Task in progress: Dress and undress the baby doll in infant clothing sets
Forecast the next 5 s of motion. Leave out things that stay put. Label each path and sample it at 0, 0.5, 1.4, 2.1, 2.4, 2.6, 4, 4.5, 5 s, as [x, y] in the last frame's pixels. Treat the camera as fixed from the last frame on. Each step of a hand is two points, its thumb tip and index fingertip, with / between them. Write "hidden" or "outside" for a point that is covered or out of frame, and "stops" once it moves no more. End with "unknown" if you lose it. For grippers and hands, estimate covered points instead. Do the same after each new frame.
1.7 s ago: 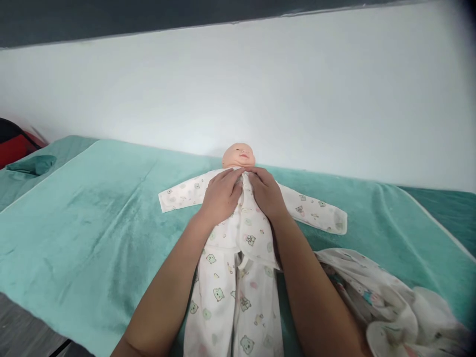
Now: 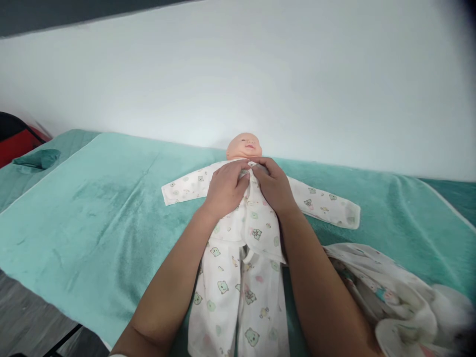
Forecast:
left hand: [246, 175]/[254, 170] [252, 178]/[251, 182] [245, 176]/[247, 181] [248, 179]/[246, 182] [248, 178]/[246, 182] [244, 176]/[244, 178] [247, 200]/[250, 201] [246, 209]/[245, 209] [244, 204]/[247, 208]
right hand: [254, 167]/[251, 162] [262, 162]/[265, 165] [256, 163]/[255, 164] [247, 181]/[249, 170] [246, 178]/[249, 170] [248, 178]/[250, 170] [258, 202]/[252, 194] [249, 209]/[254, 204] [249, 210]/[252, 205]

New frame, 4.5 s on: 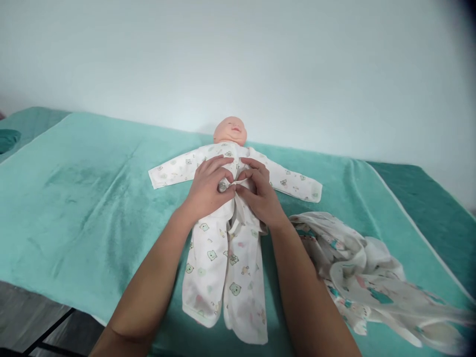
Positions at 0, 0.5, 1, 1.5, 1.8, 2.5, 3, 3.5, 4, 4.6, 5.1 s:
white printed baby shirt: [232, 177] [233, 180] [233, 180] [233, 180] [233, 180] [233, 179] [234, 179] [234, 176] [245, 178] [260, 172] [258, 179]
left hand: [232, 186]/[232, 186] [231, 181]/[233, 185] [233, 183]/[233, 186] [234, 184]/[232, 187] [232, 182]/[231, 186] [233, 184]/[232, 185] [236, 183]/[231, 185] [230, 182]/[220, 185] [196, 167]/[195, 164] [186, 166]/[191, 157] [192, 157]/[197, 148]
right hand: [235, 186]/[239, 182] [235, 187]/[238, 182] [234, 185]/[239, 185] [240, 183]/[238, 183] [235, 186]/[239, 184] [235, 183]/[239, 184] [241, 180]/[239, 186] [239, 179]/[248, 190] [252, 186]/[253, 176] [266, 180]/[257, 168] [256, 172]/[250, 153]

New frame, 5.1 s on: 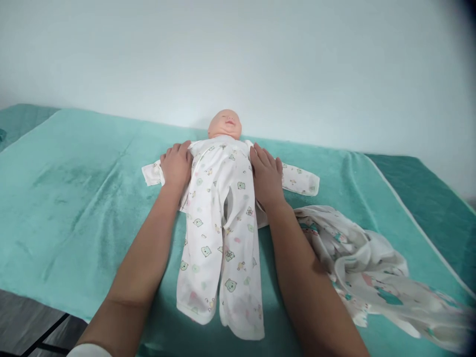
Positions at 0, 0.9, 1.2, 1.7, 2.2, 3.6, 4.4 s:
baby doll: [223, 175] [223, 175] [224, 174] [225, 176] [222, 176] [237, 181] [239, 185]
white printed baby shirt: [254, 174] [262, 193] [264, 190] [264, 193] [263, 193] [195, 187] [193, 187]
left hand: [185, 153]/[191, 143] [183, 163]/[196, 145] [173, 163]/[187, 147] [185, 164]/[187, 149] [181, 168]/[181, 153] [176, 165]/[173, 160] [172, 169]/[166, 151]
right hand: [251, 167]/[246, 148] [259, 163]/[250, 152] [264, 166]/[259, 145] [255, 162]/[252, 156] [255, 162]/[257, 146] [208, 148]/[209, 137] [262, 162]/[263, 153]

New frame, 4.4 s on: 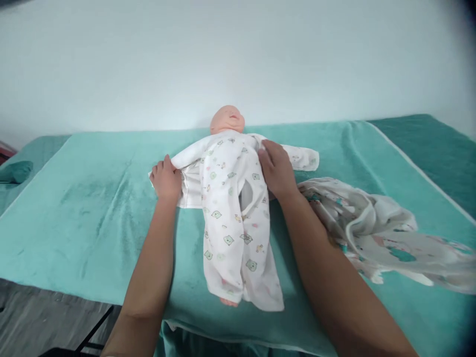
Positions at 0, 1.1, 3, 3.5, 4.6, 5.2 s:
baby doll: [233, 174] [223, 174] [217, 177] [214, 181] [212, 177] [213, 181]
white printed baby shirt: [193, 182] [262, 177] [263, 181] stops
white printed baby pants: [239, 220] [239, 220] [239, 220] [225, 233] stops
left hand: [173, 171]/[166, 156] [248, 154]/[247, 143] [210, 156]/[210, 147] [205, 166]/[197, 156] [210, 167]/[201, 169] [211, 168]/[201, 171]
right hand: [253, 150]/[253, 141] [270, 158]/[272, 148] [270, 141]/[268, 134] [221, 167]/[223, 150] [220, 168]/[237, 173] [224, 169]/[246, 179]

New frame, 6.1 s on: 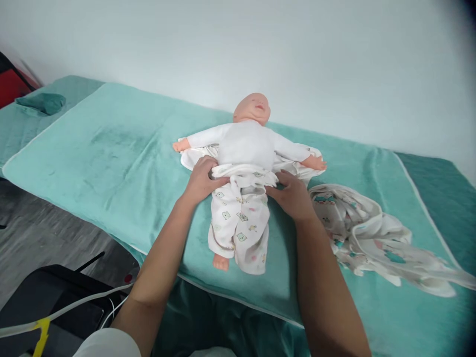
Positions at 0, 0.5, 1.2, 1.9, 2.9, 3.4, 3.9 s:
white printed baby pants: [241, 214] [239, 213] [236, 223] [238, 223] [233, 301] hidden hidden
left hand: [228, 178]/[217, 173] [220, 176]/[217, 176] [210, 206]/[208, 203] [228, 267]/[223, 211] outside/[206, 315] unknown
right hand: [261, 186]/[274, 190] [266, 186]/[270, 185] [261, 217]/[265, 215] [233, 258]/[261, 216] [278, 346]/[273, 327] unknown

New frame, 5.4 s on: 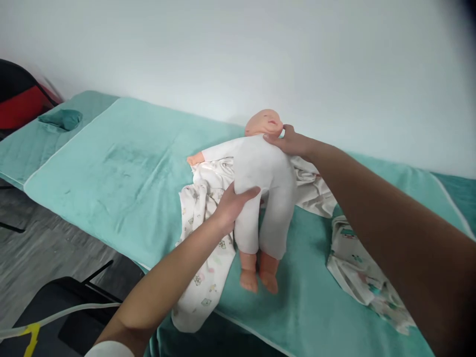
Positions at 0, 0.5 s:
baby doll: [262, 174] [190, 153]
left hand: [263, 187]/[258, 182] [175, 161]/[180, 162]

